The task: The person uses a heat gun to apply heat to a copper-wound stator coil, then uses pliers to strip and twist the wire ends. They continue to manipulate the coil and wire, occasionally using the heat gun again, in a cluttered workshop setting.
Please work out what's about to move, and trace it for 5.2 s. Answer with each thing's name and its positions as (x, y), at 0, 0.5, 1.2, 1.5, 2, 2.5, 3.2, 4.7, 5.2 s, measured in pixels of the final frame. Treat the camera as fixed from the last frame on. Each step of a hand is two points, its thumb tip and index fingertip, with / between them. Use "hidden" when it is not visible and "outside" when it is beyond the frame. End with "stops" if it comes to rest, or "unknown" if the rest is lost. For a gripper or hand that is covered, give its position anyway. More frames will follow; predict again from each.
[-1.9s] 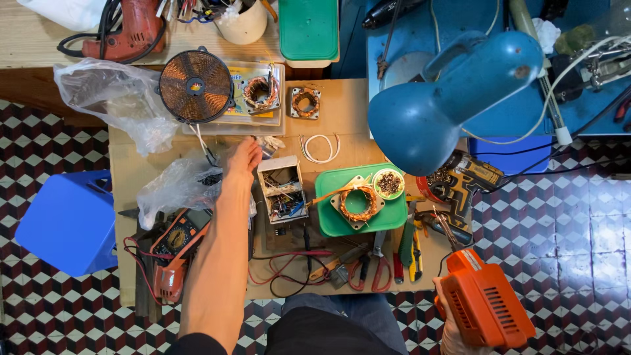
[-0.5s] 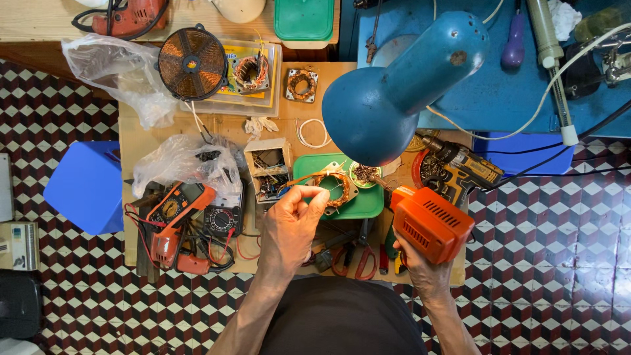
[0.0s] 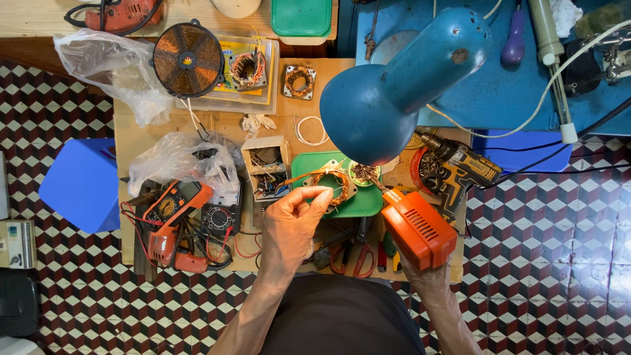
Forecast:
orange soldering gun: (419, 228) (433, 234) (430, 229) (430, 229) (431, 229) (447, 235) (424, 226) stops
left hand: (327, 197)/(330, 194) (320, 200)/(325, 199) (315, 202)/(320, 201) (314, 199)/(319, 197) (313, 198)/(314, 196) (306, 190)/(312, 186) (310, 186)/(312, 184) stops
right hand: (400, 246)/(403, 235) (413, 243)/(397, 237) (410, 242)/(400, 236) (409, 243)/(399, 236) (409, 243)/(402, 236) (408, 251)/(405, 239) (386, 247)/(380, 234) stops

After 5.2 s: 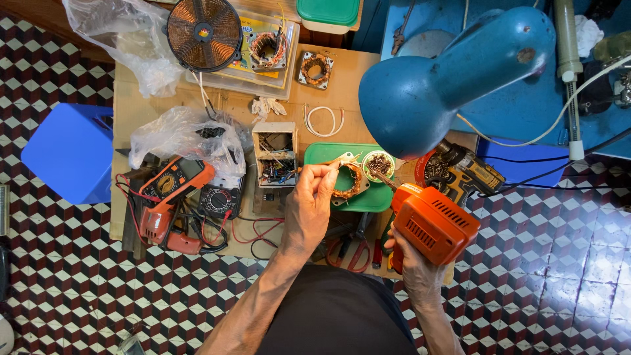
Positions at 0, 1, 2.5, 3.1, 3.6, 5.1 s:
orange soldering gun: (434, 224) (435, 223) (575, 218) (554, 162) (551, 121) (519, 124)
blue and green solder wire spool: hidden hidden (285, 177) (288, 169) (290, 151) (245, 220)
left hand: (332, 173)/(333, 173) (331, 173)/(332, 173) (250, 161)/(250, 156) (251, 154)/(247, 152) (260, 132)/(261, 128) (245, 183)/(242, 176)
right hand: (392, 241)/(388, 231) (395, 241)/(391, 232) (538, 196)/(529, 189) (526, 157)/(506, 156) (546, 134)/(538, 145) (345, 273)/(355, 266)

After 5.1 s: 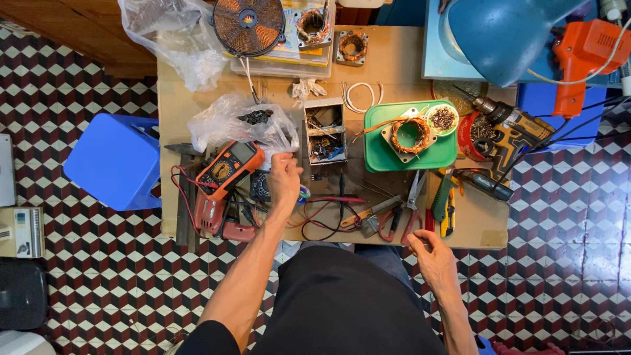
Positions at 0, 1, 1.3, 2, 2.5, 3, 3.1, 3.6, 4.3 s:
copper-wound stator with orange lead: (409, 134) (409, 134) (409, 134) (399, 146) (397, 149) (397, 152) (398, 152) (401, 143) (397, 151)
left hand: (293, 160)/(289, 154) (329, 176)/(326, 171) (321, 139)/(321, 135) (416, 121)/(417, 109) (418, 117)/(418, 109) (417, 118)/(415, 110) (417, 118)/(415, 110) (434, 131)/(418, 121) (418, 123)/(413, 117)
right hand: (411, 237)/(416, 233) (409, 233)/(413, 230) (409, 229)/(412, 226) (445, 131)/(436, 131) (434, 123)/(426, 123) (433, 116)/(423, 118) (434, 117)/(421, 117) (445, 125)/(432, 122) (435, 132)/(427, 127)

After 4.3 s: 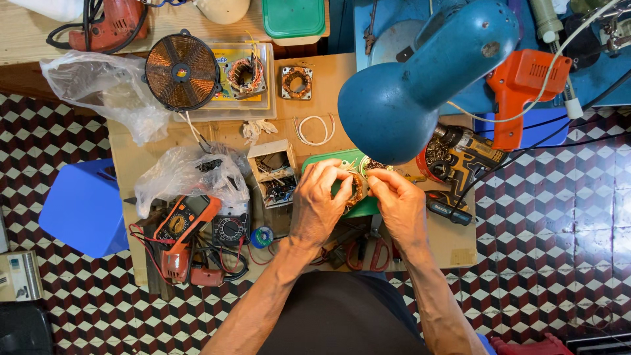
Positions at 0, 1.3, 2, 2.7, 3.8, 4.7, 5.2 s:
left hand: (348, 180)/(342, 175) (350, 174)/(339, 164) (344, 171)/(339, 168) (345, 172)/(339, 170) (346, 169)/(338, 167) (362, 195)/(363, 180) (361, 196)/(360, 187)
right hand: (372, 181)/(367, 173) (365, 174)/(351, 166) (360, 170)/(358, 172) (368, 194)/(365, 191) (365, 202)/(366, 198) (377, 186)/(373, 182) (380, 183)/(375, 184)

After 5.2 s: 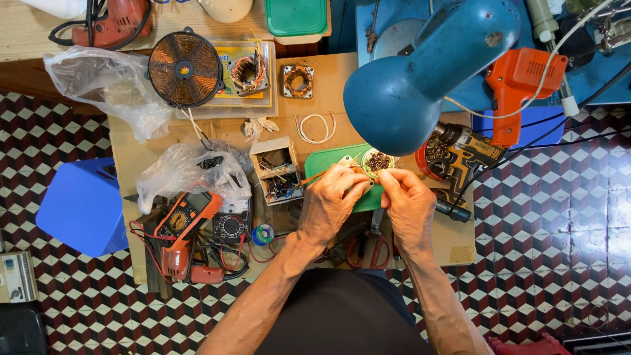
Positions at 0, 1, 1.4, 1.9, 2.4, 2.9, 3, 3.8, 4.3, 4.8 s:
left hand: (366, 186)/(364, 177) (366, 185)/(362, 178) (365, 186)/(362, 176) (363, 186)/(362, 176) (360, 188)/(358, 173) (359, 191)/(351, 164) (358, 192)/(351, 166) (358, 193)/(358, 176) (367, 187)/(366, 177) (360, 188)/(353, 166)
right hand: (383, 175)/(378, 176) (374, 181)/(378, 178) (376, 180)/(379, 181) (370, 182)/(374, 175) (373, 178)/(376, 179) (371, 181)/(372, 177) (370, 182)/(373, 177) (378, 176)/(372, 191) (379, 177)/(372, 193) (377, 178)/(380, 174)

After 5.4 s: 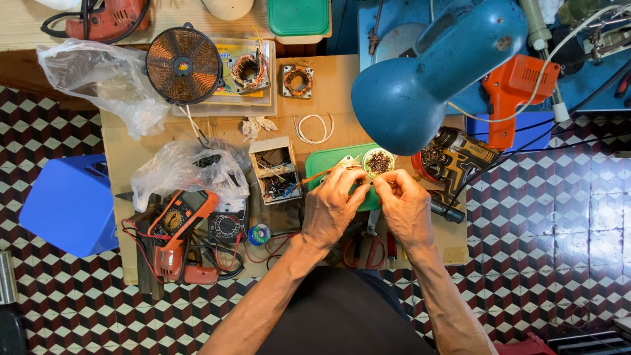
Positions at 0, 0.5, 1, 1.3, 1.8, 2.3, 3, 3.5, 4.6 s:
left hand: (367, 187)/(362, 175) (368, 183)/(368, 176) (378, 186)/(376, 166) (376, 177)/(373, 170) stops
right hand: (377, 180)/(377, 183) (384, 180)/(384, 171) (388, 171)/(385, 171) (393, 166)/(382, 166) (387, 169)/(380, 173) (387, 171)/(378, 180) (382, 178)/(380, 175) (382, 177)/(378, 177) (382, 179)/(385, 172)

